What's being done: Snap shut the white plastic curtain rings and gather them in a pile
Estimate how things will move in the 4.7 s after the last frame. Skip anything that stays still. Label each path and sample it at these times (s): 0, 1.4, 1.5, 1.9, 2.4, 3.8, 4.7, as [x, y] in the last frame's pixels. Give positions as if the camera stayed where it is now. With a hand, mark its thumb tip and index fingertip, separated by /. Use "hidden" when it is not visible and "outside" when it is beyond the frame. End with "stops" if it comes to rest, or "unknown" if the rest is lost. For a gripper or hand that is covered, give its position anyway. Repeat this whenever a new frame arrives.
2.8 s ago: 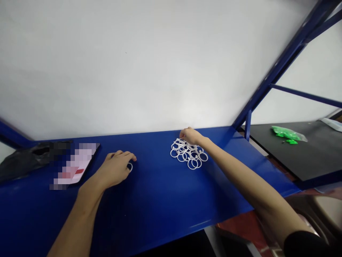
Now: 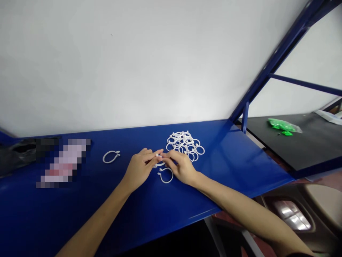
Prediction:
white plastic curtain ring: [159, 160] [152, 154] [154, 158] [157, 155] [158, 158] hidden hidden
white plastic curtain ring: [167, 176] [167, 176] [167, 176] [167, 176] [167, 176] [158, 161] [173, 153]
left hand: [162, 155]/[163, 154] [153, 153]/[154, 154] [156, 154]/[156, 153] [154, 150]/[154, 148] [154, 153]/[156, 153] [160, 155]/[155, 147] [152, 152]/[155, 147]
right hand: [164, 159]/[161, 161] [158, 157]/[157, 150] [157, 159]/[156, 154] [162, 155]/[159, 154] [162, 160]/[158, 161] [163, 160]/[160, 156] [173, 149]/[172, 149]

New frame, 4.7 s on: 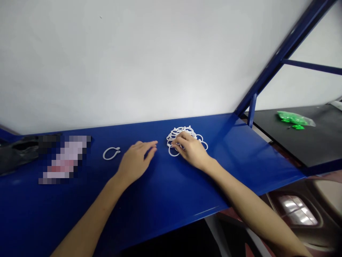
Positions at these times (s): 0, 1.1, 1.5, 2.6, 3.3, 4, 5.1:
white plastic curtain ring: [111, 153] [160, 153] [160, 155] [181, 145] hidden hidden hidden
left hand: [152, 149]/[156, 143] [156, 151]/[155, 150] [158, 152]/[158, 157] [153, 151]/[153, 147] [153, 151]/[149, 142] unknown
right hand: [174, 145]/[173, 146] [164, 156]/[163, 151] [166, 157]/[162, 158] [182, 139]/[179, 137] [173, 143]/[181, 127] [171, 147]/[177, 130] [168, 152]/[174, 133]

